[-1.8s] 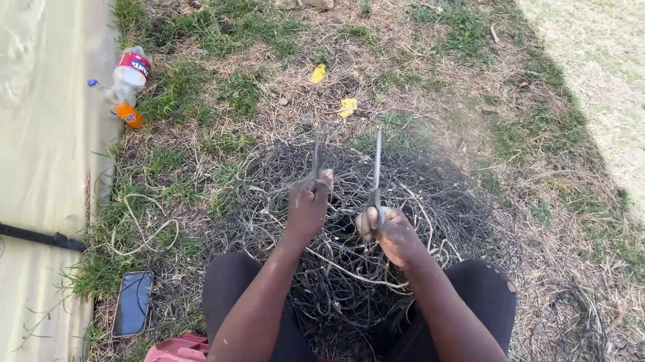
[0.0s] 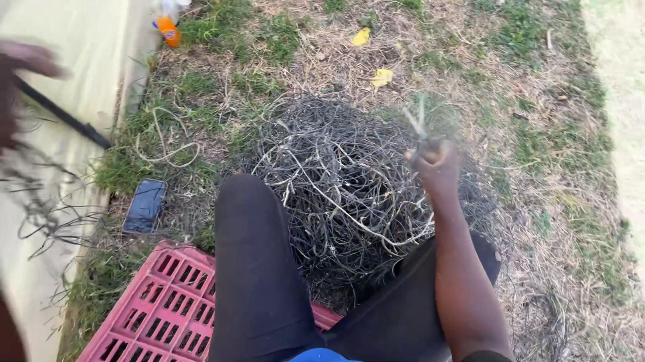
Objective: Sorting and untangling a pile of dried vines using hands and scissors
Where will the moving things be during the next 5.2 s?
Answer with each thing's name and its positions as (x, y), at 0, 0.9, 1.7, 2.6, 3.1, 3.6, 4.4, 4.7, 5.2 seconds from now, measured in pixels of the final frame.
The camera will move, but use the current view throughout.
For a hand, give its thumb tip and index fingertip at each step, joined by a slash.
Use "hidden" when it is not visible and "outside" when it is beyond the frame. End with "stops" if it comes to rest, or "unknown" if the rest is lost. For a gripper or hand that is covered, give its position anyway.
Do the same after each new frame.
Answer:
metal scissors with dark handles: (422, 139) (415, 148) (404, 151) (407, 167) (444, 154) (427, 167) (428, 160) (446, 159) (589, 186)
bunch of dried vine strands: (20, 171) (325, 125) (369, 146) (324, 117) (265, 107) (285, 118) (365, 137) (329, 122) (289, 97)
left hand: (138, 53)/(165, 89) (329, 120)/(347, 121) (376, 147)/(384, 154) (334, 113)/(349, 113) (275, 99)/(293, 96) (285, 107)/(298, 106) (372, 136)/(392, 139) (340, 121)/(353, 119) (289, 100)/(282, 104)
right hand: (402, 154)/(420, 143) (402, 167)/(414, 154) (385, 161)/(400, 154) (385, 175)/(398, 165) (421, 165)/(430, 158) (419, 174)/(425, 163) (407, 164)/(422, 151) (430, 173)/(444, 157) (559, 174)/(581, 175)

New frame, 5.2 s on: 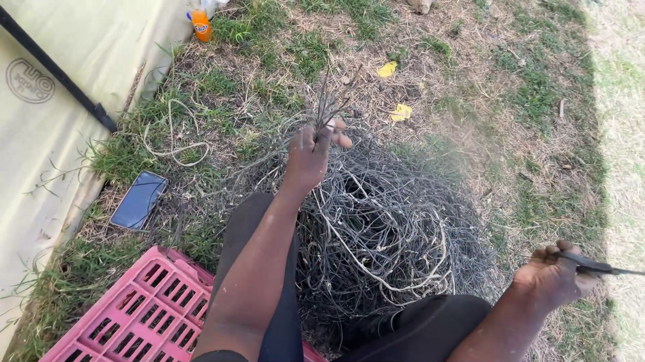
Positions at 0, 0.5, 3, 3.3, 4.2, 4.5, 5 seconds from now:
metal scissors with dark handles: (600, 267) (626, 310) (430, 185) (466, 204) (424, 178) (363, 178) (465, 197)
bunch of dried vine strands: (321, 121) (223, 116) hidden hidden (309, 141) (276, 122) (346, 155)
left hand: (325, 126)/(310, 124) (222, 100)/(240, 110) unknown
right hand: (571, 249)/(592, 255) (592, 290)/(604, 286) (414, 195)/(415, 191) (445, 204)/(444, 204) (410, 189)/(429, 185) (365, 196)/(376, 183) (431, 201)/(444, 181)

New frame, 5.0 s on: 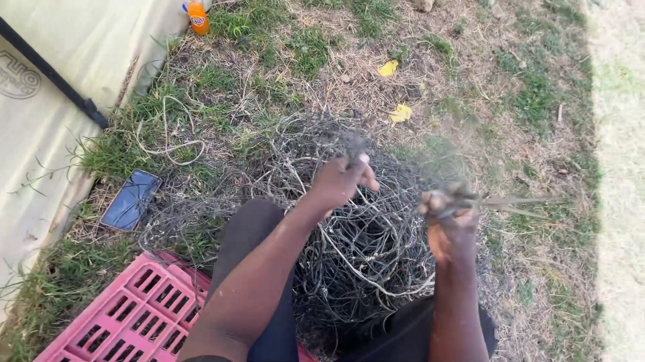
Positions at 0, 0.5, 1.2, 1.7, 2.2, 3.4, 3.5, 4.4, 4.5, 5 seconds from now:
metal scissors with dark handles: (469, 202) (571, 238) (414, 201) (592, 253) (465, 205) (421, 203) (426, 199) (524, 214) (468, 212) (578, 248)
bunch of dried vine strands: (351, 157) (272, 131) (385, 188) (311, 142) (397, 207) (372, 193) (378, 201) (351, 171) (380, 191) (324, 143)
left hand: (364, 162)/(376, 184) (273, 120)/(288, 114) (388, 194)/(386, 193) (308, 143)/(322, 135) (401, 213)/(407, 216) (387, 197)/(392, 208) (393, 207)/(389, 228) (368, 177)/(377, 181) (392, 198)/(397, 208) (330, 150)/(346, 151)
right hand: (434, 206)/(449, 185) (560, 224)/(563, 229) (394, 209)/(404, 193) (549, 240)/(574, 236) (438, 207)/(455, 200) (400, 210)/(407, 199) (406, 212)/(406, 200) (492, 210)/(504, 206) (441, 206)/(437, 202) (575, 237)/(558, 240)

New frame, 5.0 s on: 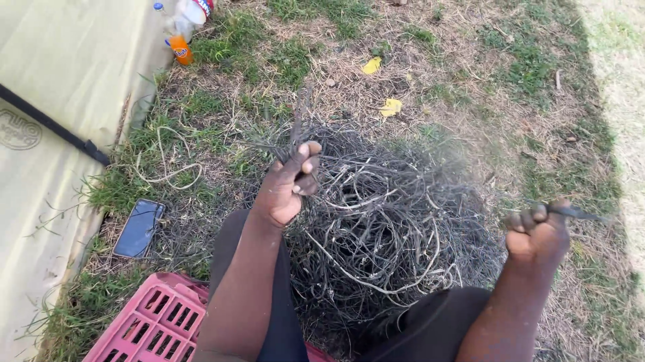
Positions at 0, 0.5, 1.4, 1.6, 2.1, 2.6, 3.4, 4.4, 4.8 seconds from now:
metal scissors with dark handles: (574, 213) (544, 199) (570, 210) (591, 228) (612, 251) (611, 256) (396, 198) (468, 167) (445, 180)
bunch of dried vine strands: (296, 146) (303, 150) (246, 136) (255, 134) (248, 139) (231, 138) (356, 195) (121, 79) (394, 185)
left hand: (303, 151)/(319, 150) (312, 151)/(331, 151) (260, 131)/(269, 124) (273, 131)/(272, 118) (258, 132)/(272, 129) (238, 130)/(256, 138) (345, 184)/(351, 198) (119, 100)/(128, 98) (398, 195)/(399, 189)
right hand: (571, 203)/(553, 208) (531, 189)/(523, 191) (553, 203)/(549, 204) (571, 215)/(568, 219) (593, 233)/(581, 233) (585, 240)/(580, 236) (378, 203)/(382, 199) (455, 160)/(452, 161) (426, 176)/(428, 172)

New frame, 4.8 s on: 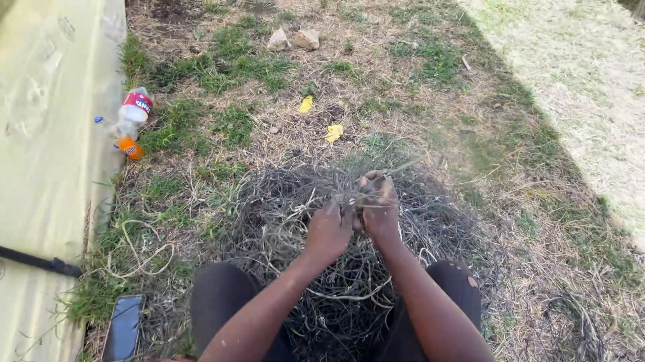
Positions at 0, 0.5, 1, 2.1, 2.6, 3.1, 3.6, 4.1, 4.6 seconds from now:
metal scissors with dark handles: (375, 181) (383, 179) (343, 204) (340, 206) (354, 196) (374, 197) (372, 192) (414, 176) (376, 185)
bunch of dried vine strands: (339, 201) (311, 198) (274, 188) (294, 191) (301, 199) (299, 196) (319, 200) (308, 204) (313, 202)
left hand: (344, 208)/(345, 203) (327, 204)/(325, 208) (300, 182)/(297, 181) (316, 185)/(309, 180) (326, 198)/(320, 192) (323, 188)/(311, 183) (342, 208)/(329, 203) (310, 213)/(302, 204) (344, 217)/(337, 191)
right hand: (357, 183)/(359, 179) (358, 182)/(357, 180) (331, 231)/(349, 224) (333, 226)/(345, 235) (330, 211)/(347, 195) (341, 205)/(358, 192) (343, 199)/(362, 188) (384, 176)/(407, 168) (355, 193)/(373, 183)

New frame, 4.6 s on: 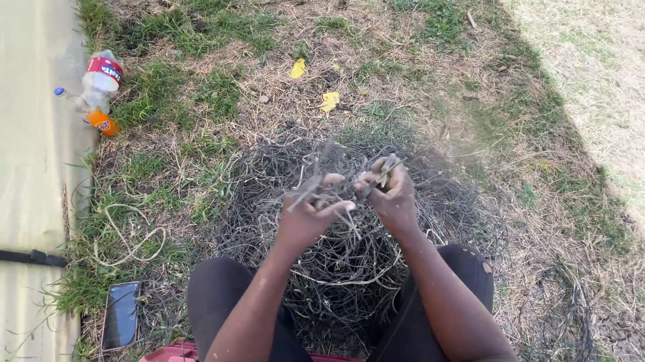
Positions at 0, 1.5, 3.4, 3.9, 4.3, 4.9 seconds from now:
metal scissors with dark handles: (384, 171) (472, 155) (463, 153) (534, 167) (517, 149) (423, 160)
bunch of dried vine strands: (314, 193) (286, 179) (67, 229) (93, 215) outside (80, 277)
tangled clump of dried vines: (350, 191) (349, 191) (393, 179) (472, 165) (458, 163) (376, 192)
left hand: (350, 209)/(341, 180) (308, 192)/(290, 176) (80, 214)/(98, 208) (120, 197)/(128, 186) outside (154, 115)/(189, 126)
right hand: (360, 181)/(380, 168) (439, 160)/(451, 145) (429, 149)/(452, 139) (519, 149)/(531, 161) (514, 133)/(519, 144) (409, 163)/(412, 157)

